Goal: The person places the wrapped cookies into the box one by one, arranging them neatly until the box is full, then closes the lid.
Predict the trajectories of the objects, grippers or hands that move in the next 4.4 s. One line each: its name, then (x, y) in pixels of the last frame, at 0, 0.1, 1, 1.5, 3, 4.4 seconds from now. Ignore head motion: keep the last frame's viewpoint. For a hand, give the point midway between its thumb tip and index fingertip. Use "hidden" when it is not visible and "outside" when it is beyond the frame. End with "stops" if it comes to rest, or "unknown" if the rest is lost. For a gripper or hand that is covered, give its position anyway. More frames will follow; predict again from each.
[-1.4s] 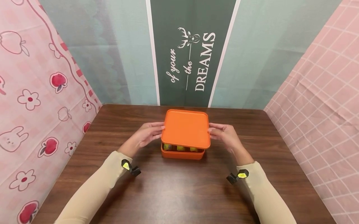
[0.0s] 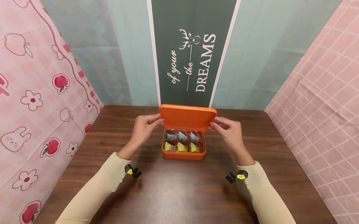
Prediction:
orange square tin lid: (187, 117) (187, 118) (185, 131) (184, 134) stops
left hand: (167, 117) (166, 118) (168, 129) (164, 134) (157, 126) (166, 140)
right hand: (216, 122) (215, 123) (208, 136) (206, 139) (216, 120) (204, 120)

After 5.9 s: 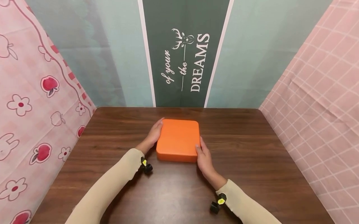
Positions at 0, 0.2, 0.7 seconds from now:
left hand: (166, 120) (165, 120) (163, 131)

